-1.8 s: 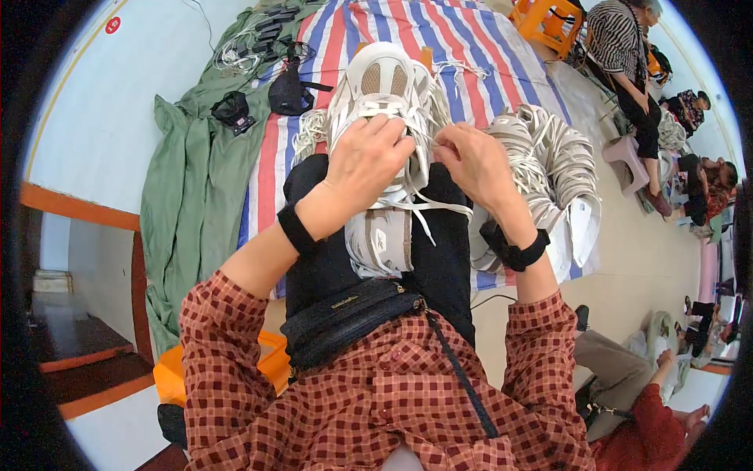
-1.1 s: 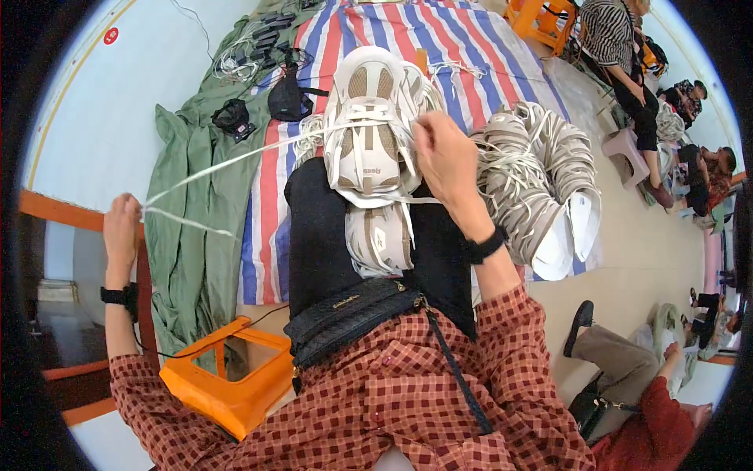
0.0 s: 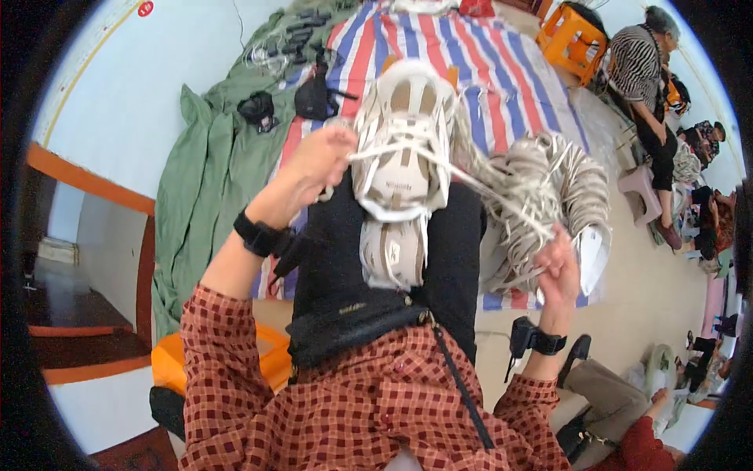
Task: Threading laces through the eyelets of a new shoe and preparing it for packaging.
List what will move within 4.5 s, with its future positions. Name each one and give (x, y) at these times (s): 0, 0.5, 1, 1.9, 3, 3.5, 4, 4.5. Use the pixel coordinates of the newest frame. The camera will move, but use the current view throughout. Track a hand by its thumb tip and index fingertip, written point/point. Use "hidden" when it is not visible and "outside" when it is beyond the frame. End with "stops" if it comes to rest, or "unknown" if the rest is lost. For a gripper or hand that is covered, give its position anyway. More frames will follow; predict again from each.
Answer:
white shoelace: (404, 141) (402, 144) (389, 143) (400, 135) (392, 139) (389, 128) (409, 119) (399, 136)
left hand: (355, 151)/(357, 148) (156, 201)/(159, 193) (144, 232)/(146, 226) (348, 133)/(341, 121) (366, 159)/(373, 142) (365, 139)/(363, 134) (383, 144)/(389, 133) (346, 154)/(359, 138)
right hand: (556, 239)/(550, 223) (604, 309)/(607, 301) (518, 219)/(512, 222) (427, 143)/(432, 136) (393, 159)/(394, 155) (404, 127)/(412, 128) (418, 127)/(426, 122) (414, 173)/(421, 161)

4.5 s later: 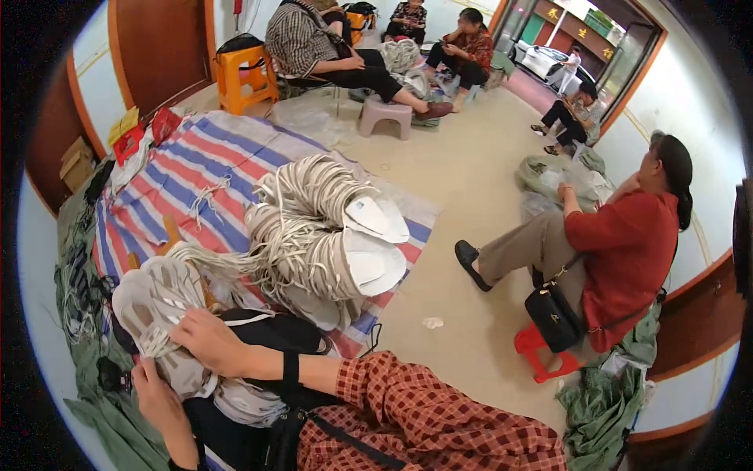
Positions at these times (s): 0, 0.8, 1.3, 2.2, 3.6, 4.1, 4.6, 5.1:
white and beige sneaker upper: (162, 326) (160, 339) (161, 341) (161, 341) (155, 338) (164, 337) (164, 337) (163, 346)
white shoelace: (158, 336) (166, 341) (156, 345) (165, 338) (160, 338) (161, 343) (162, 338) (159, 354)
left hand: (154, 378)/(147, 361) (197, 362)/(180, 348) (239, 409)/(237, 414) (160, 348)/(150, 341) (191, 361)/(185, 359) unknown
right hand: (186, 349)/(179, 339) (198, 332)/(180, 321) (235, 365)/(217, 353) (256, 348)/(248, 356) (194, 308)/(186, 303) (178, 324)/(180, 316) (241, 356)/(249, 353) (246, 341)/(250, 352)

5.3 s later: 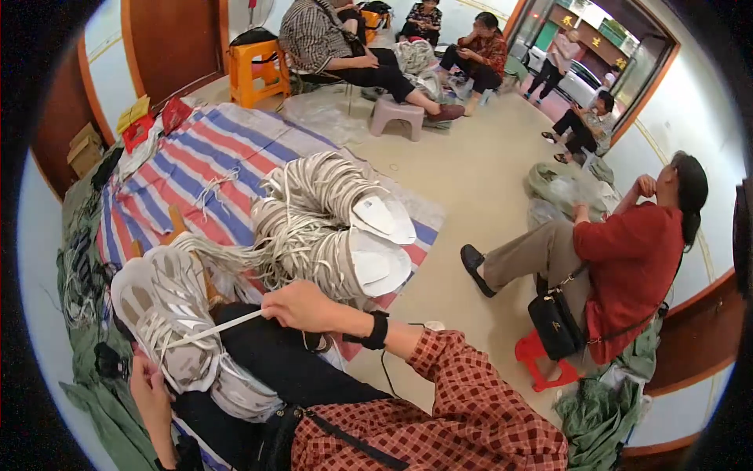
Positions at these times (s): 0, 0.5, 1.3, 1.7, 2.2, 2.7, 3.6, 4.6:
left hand: (152, 374)/(151, 372) (121, 436)/(117, 424) unknown
right hand: (265, 318)/(268, 321) (297, 211)/(285, 206) (285, 241)/(280, 240) (190, 309)/(188, 308) (183, 310)/(180, 310) (180, 314)/(181, 310) (191, 347)/(186, 338) (181, 336)/(173, 337)

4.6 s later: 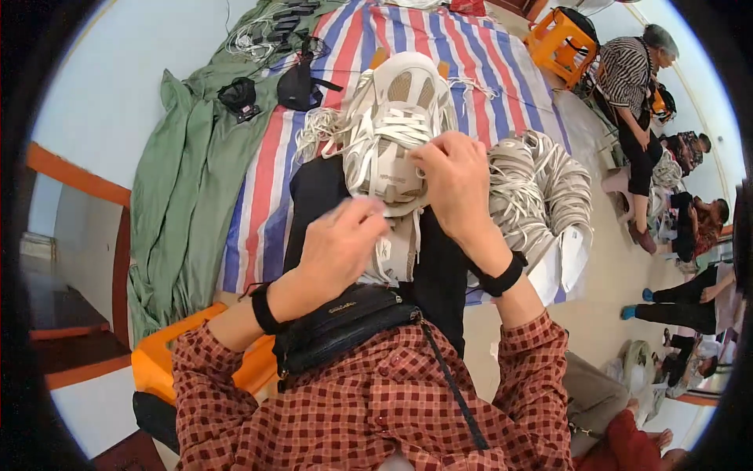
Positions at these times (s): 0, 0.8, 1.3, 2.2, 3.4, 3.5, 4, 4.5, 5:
white shoelace: (398, 130) (395, 127) (386, 125) (408, 126) (407, 126) (409, 125) (411, 135) (401, 138) (413, 137)
left hand: (370, 238)/(374, 233) (377, 212)/(378, 204) (369, 201)/(375, 194) (390, 144)/(388, 130) (397, 148)/(400, 139) (396, 148)/(399, 139) (400, 154)/(400, 139) (298, 208)/(307, 206) (388, 134)/(389, 124)
right hand: (423, 162)/(418, 154) (417, 154)/(409, 143) (394, 151)/(395, 142) (434, 107)/(429, 115) (423, 159)/(426, 152) (424, 157)/(424, 150) (432, 170)/(439, 156) (529, 214)/(530, 212) (571, 247)/(560, 238)

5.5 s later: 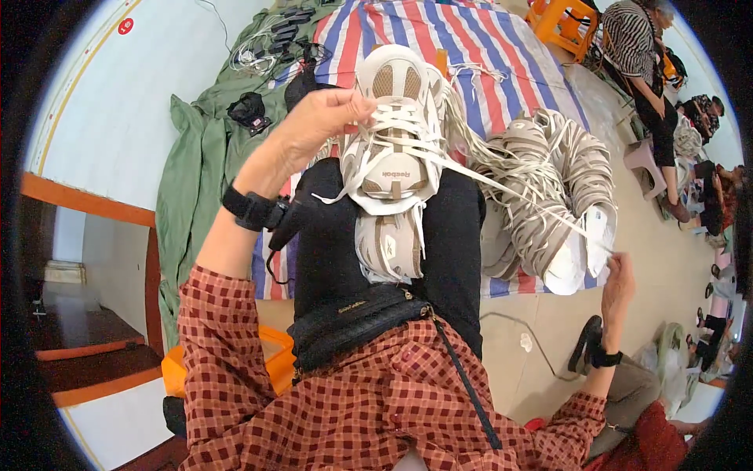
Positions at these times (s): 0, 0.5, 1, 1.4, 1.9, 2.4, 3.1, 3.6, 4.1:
white shoelace: (397, 132) (392, 132) (402, 127) (393, 129) (388, 136) (392, 137) (390, 132) (391, 126) (373, 125)
left hand: (377, 112)/(368, 127) (372, 173)/(361, 152) (381, 170)/(379, 151) (345, 178)/(340, 169) (244, 191)/(253, 195) (218, 224)/(219, 219) (335, 162)/(330, 159) (366, 154)/(358, 138) (352, 158)/(345, 137)
right hand: (612, 260)/(612, 260) (479, 188)/(474, 183) (432, 162)/(436, 155) (437, 151)/(443, 131) (439, 180)/(451, 176) (424, 168)/(435, 159) (430, 153)/(435, 144) (416, 156)/(419, 147) (380, 141)/(385, 139)

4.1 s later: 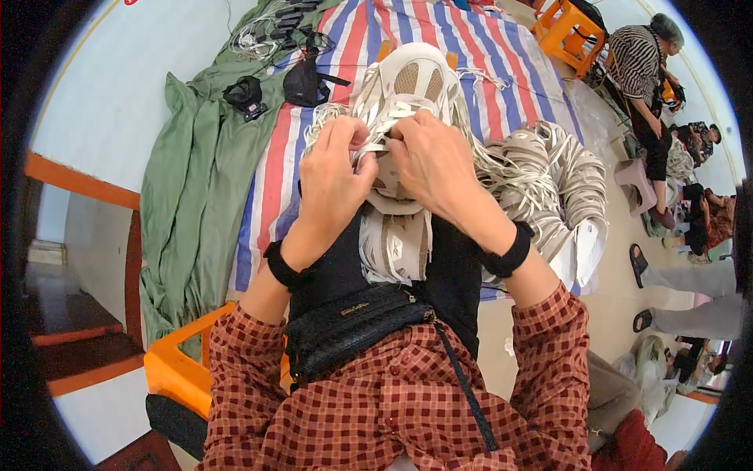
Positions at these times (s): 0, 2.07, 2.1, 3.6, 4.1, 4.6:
white shoelace: (389, 124) (411, 130) stops
left hand: (364, 155)/(361, 134) (390, 165)/(391, 148) (390, 163)/(392, 148) (339, 150)/(345, 145) (369, 148)/(377, 131) (375, 165)/(389, 155)
right hand: (395, 142)/(400, 139) (486, 177)/(469, 176) (480, 169)/(465, 169) (467, 189)/(467, 180) (442, 167)/(446, 149) (440, 173)/(444, 168)

